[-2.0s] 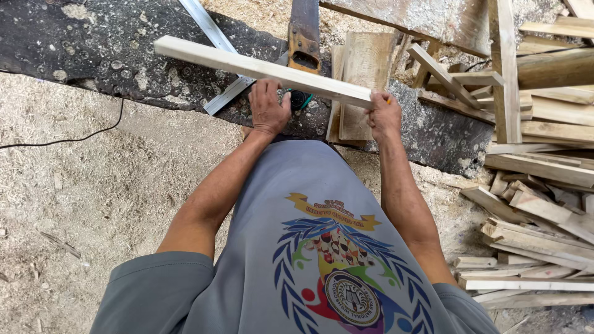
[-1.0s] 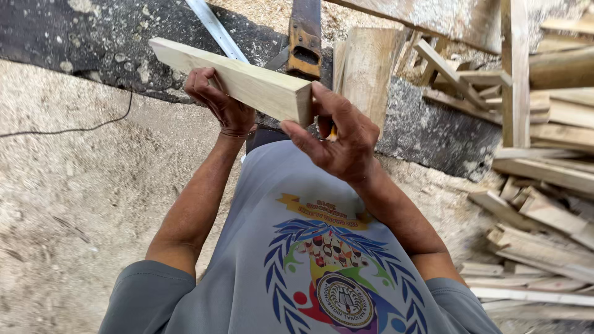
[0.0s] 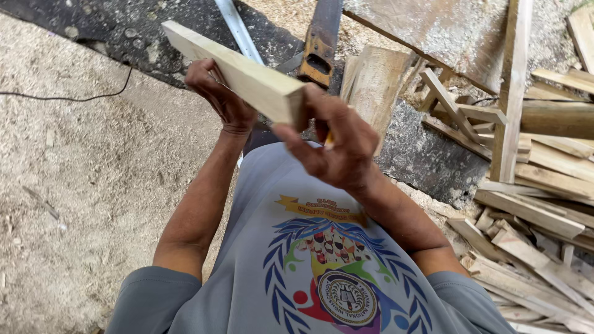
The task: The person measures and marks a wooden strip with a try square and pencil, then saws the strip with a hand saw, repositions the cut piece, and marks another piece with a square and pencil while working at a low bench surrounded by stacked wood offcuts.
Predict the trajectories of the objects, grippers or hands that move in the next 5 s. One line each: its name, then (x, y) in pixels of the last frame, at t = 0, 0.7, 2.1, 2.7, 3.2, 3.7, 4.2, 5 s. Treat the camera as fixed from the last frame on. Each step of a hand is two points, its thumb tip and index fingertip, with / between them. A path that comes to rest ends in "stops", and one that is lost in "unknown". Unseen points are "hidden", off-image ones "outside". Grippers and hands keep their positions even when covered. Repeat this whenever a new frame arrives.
pale wooden strip: (230, 71) (278, 74) (252, 80) (255, 83) (263, 92) (268, 95) (269, 91) (278, 75)
small dark try square: (289, 65) (289, 65) (289, 65) (289, 65) (289, 65) (289, 65) (284, 67) (365, 117)
yellow pencil: (329, 139) (378, 118) (355, 107) (361, 114) (365, 130) (368, 145) (371, 139) (387, 136)
left hand: (256, 70)/(216, 64) (300, 89)/(295, 74) (294, 110)/(296, 96) (294, 110)/(298, 97) (298, 108)/(296, 93) (281, 77)/(279, 72) (275, 75)/(271, 67) (341, 106)/(343, 110)
right hand: (284, 130)/(308, 92) (367, 112)/(377, 111) (346, 103)/(337, 108) (349, 113)/(348, 124) (350, 151)/(360, 130) (358, 146)/(361, 135) (353, 137)/(360, 129) (378, 127)/(381, 116)

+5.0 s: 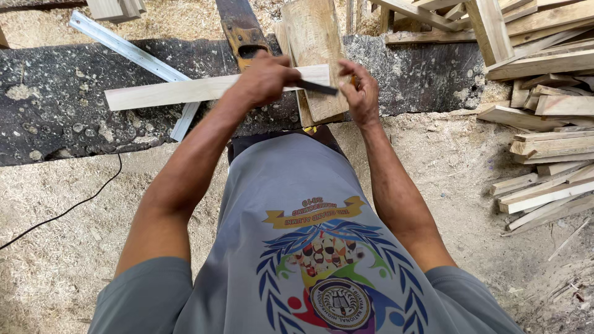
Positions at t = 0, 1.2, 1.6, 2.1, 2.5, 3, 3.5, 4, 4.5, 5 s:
pale wooden strip: (218, 88) (209, 92) (210, 92) (210, 92) (209, 92) (206, 93) (206, 93) (207, 93) (206, 91) (212, 99)
small dark try square: (311, 86) (325, 90) (328, 91) (328, 91) (329, 91) (329, 91) (329, 91) (329, 90) (330, 86) (344, 72)
yellow pencil: (355, 83) (350, 90) (341, 86) (344, 85) (344, 84) (345, 83) (346, 84) (348, 84) (341, 100) (354, 88)
left hand: (293, 81)/(299, 83) (323, 70)/(312, 57) (326, 73)/(316, 56) (326, 72)/(316, 56) (327, 72)/(316, 55) (328, 72)/(318, 55) (328, 72)/(317, 54) (328, 71)/(317, 53) (326, 67)/(315, 48) (291, 100)/(286, 77)
right hand: (340, 80)/(338, 67) (348, 93)/(347, 82) (338, 90)/(340, 74) (341, 88)/(342, 73) (341, 87)/(342, 72) (344, 87)/(344, 72) (344, 87)/(344, 72) (345, 86)/(345, 73) (326, 95)/(334, 95) (338, 84)/(343, 81)

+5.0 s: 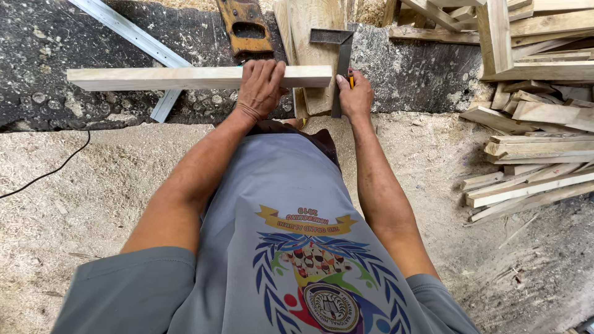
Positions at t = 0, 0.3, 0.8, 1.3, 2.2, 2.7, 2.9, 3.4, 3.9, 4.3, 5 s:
pale wooden strip: (200, 78) (200, 79) (199, 83) (198, 87) (196, 77) (195, 62) (191, 55) (190, 48) (191, 52) (198, 67) (193, 67)
small dark try square: (343, 61) (342, 58) (343, 55) (341, 56) (342, 55) (341, 55) (342, 55) (341, 59) (343, 56) (342, 49) (321, 75)
yellow pencil: (352, 81) (349, 81) (352, 83) (352, 92) (340, 98) (350, 99) (347, 96) (353, 103) (346, 105) (352, 105) (341, 107)
left hand: (286, 87)/(282, 62) (284, 88)/(282, 64) (282, 82)/(279, 68) (279, 80)/(279, 73) (275, 81)/(278, 62) (269, 69)/(277, 45) (269, 66)/(277, 47) (256, 67)/(270, 60) (267, 65)/(274, 53) (290, 56)/(278, 12) (322, 54)/(313, 33)
right hand: (336, 75)/(341, 72) (330, 78)/(345, 70) (330, 83)/(348, 64) (333, 90)/(342, 73) (321, 99)/(329, 82) (332, 96)/(342, 84) (330, 93)/(340, 81) (335, 98)/(346, 86) (330, 98)/(357, 93) (333, 98)/(335, 99) (355, 95)/(344, 97)

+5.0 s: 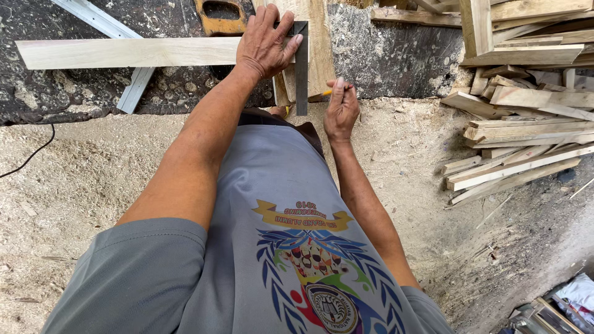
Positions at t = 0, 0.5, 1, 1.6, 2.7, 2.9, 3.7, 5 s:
pale wooden strip: (162, 52) (161, 54) (161, 55) (162, 55) (166, 46) (161, 39) (157, 38) (155, 38)
small dark try square: (302, 59) (297, 58) (298, 57) (299, 58) (289, 68) (295, 61) (299, 34) (298, 29)
yellow pencil: (323, 94) (318, 55) (317, 56) (314, 67) (317, 44) (319, 39) (320, 55) (318, 56)
left hand: (302, 37)/(291, 14) (300, 38)/(290, 17) (299, 39)/(289, 20) (301, 38)/(291, 20) (295, 41)/(287, 27) (302, 31)/(292, 16) (303, 40)/(292, 12) (304, 39)/(291, 18)
right hand: (337, 81)/(327, 83) (313, 59)/(316, 40) (312, 58)/(314, 40) (309, 67)/(309, 48) (307, 57)/(303, 22) (304, 42)/(305, 15) (315, 54)/(319, 37) (314, 55)/(317, 38)

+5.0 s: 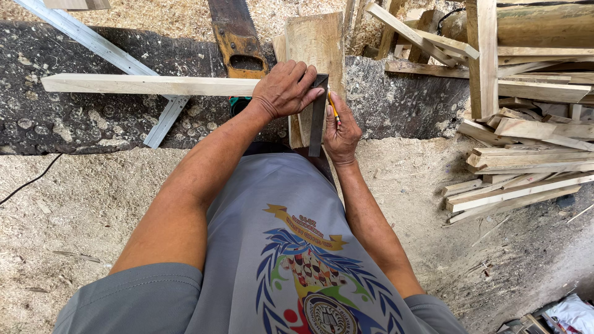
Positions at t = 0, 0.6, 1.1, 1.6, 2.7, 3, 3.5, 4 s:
pale wooden strip: (184, 85) (184, 85) (182, 82) (195, 73) (210, 79) (219, 95) (264, 109) (402, 150)
small dark try square: (318, 108) (318, 107) (318, 104) (201, 116) (150, 109) stops
yellow pencil: (332, 107) (332, 112) (332, 128) (244, 116) (223, 118) (217, 118) stops
hand saw with wooden handle: (236, 33) (236, 33) (236, 33) (236, 33) outside (235, 5) (364, 100) (476, 230)
left hand: (321, 91)/(310, 71) (321, 89)/(310, 71) (322, 84)/(310, 69) (193, 108)/(179, 107) (222, 81)/(217, 64) (216, 99)/(219, 72) (277, 125)/(285, 98) (401, 160)/(412, 146)
right hand: (329, 107)/(333, 94) (329, 109)/(330, 96) (328, 124)/(330, 115) (239, 122)/(253, 117) (233, 59)/(250, 39) (225, 44)/(242, 41) (354, 146)/(357, 146) (437, 261)/(444, 260)

